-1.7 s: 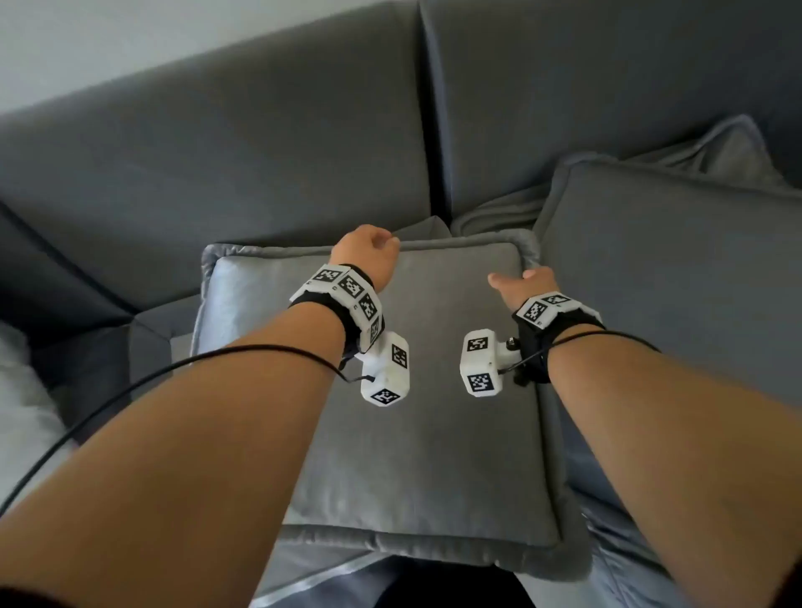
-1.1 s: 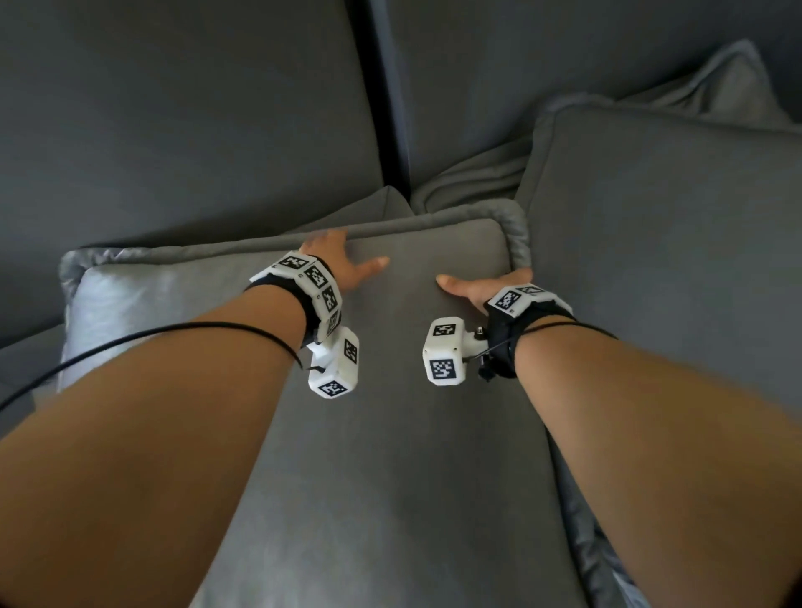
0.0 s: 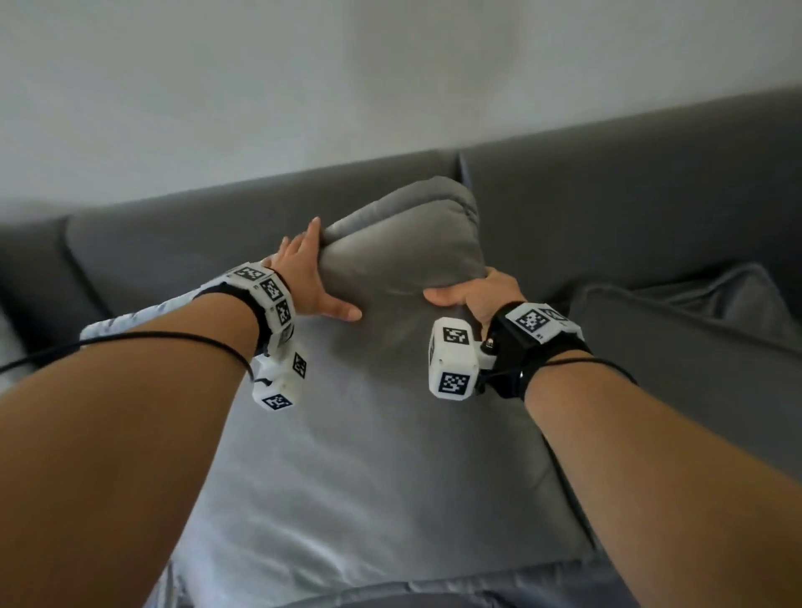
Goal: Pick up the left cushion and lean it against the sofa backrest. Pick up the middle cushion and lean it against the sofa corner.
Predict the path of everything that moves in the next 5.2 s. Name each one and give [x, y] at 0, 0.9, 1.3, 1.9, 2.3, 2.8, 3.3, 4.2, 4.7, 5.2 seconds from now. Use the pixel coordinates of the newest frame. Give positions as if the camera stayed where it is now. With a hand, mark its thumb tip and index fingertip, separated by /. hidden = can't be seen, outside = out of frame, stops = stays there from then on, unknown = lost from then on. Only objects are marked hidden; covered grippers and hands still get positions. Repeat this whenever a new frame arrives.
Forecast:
large gray cushion: [338, 414] [259, 253] [269, 233] [282, 254] [353, 239] stops
gray square cushion: [702, 401] [702, 401] [702, 401] [702, 401] [702, 401] [702, 401] [702, 401] [761, 503] outside outside
left hand: [360, 311]/[312, 222] [378, 213]/[353, 169] [362, 153]/[347, 96] [374, 175]/[360, 120] [494, 180]/[489, 150] [702, 338]/[678, 307] outside outside outside outside
right hand: [424, 299]/[449, 281] [444, 217]/[497, 206] [407, 185]/[444, 173] [417, 202]/[444, 192] [521, 222]/[546, 229] [775, 395]/[771, 409] outside outside outside outside

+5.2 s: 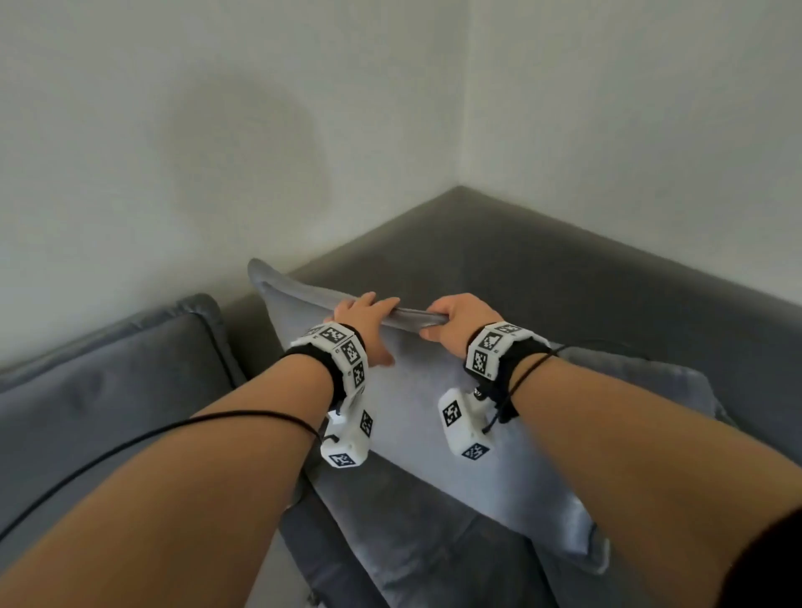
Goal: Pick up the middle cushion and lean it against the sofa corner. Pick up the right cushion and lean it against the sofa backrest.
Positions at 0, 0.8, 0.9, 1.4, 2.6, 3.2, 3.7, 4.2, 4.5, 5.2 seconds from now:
gray square cushion: [457, 414] [458, 387] [457, 385] [441, 370] [346, 295] [418, 301] stops
gray square cushion: [664, 501] [664, 501] [664, 501] [664, 501] [664, 501] [664, 501] [664, 501] [664, 501] [664, 501] outside
left hand: [394, 360]/[395, 296] [432, 391]/[423, 334] [430, 390]/[418, 334] [415, 366]/[409, 324] [300, 302]/[283, 258] [403, 296]/[383, 283] [592, 403]/[569, 378] [800, 567]/[776, 531] outside/[796, 557] [779, 588]/[787, 549]
right hand: [419, 332]/[424, 332] [485, 376]/[479, 327] [489, 373]/[477, 323] [485, 337]/[474, 314] [349, 325]/[357, 298] [418, 320]/[426, 318] [619, 462]/[635, 457] outside outside outside

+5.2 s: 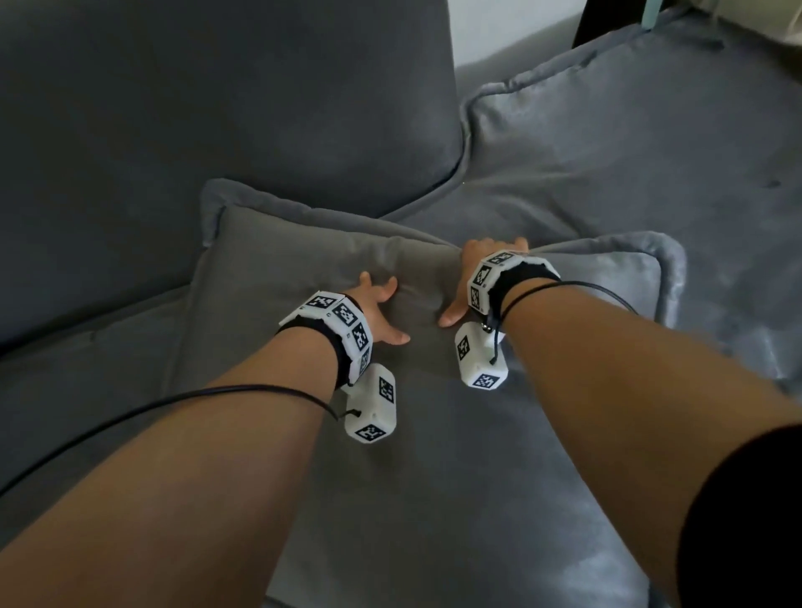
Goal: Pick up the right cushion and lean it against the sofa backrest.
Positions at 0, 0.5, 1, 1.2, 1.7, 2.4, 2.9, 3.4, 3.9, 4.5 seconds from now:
gray square cushion: [432, 407] [403, 444] [346, 477] [313, 485] [93, 439] outside outside outside outside outside
left hand: [405, 337]/[391, 275] [334, 353]/[308, 295] [259, 421]/[280, 272] [243, 421]/[256, 318] outside outside outside outside outside outside
right hand: [438, 323]/[472, 271] [406, 375]/[423, 319] [353, 413]/[377, 339] [329, 428]/[350, 356] [39, 359]/[35, 266] outside outside outside outside outside

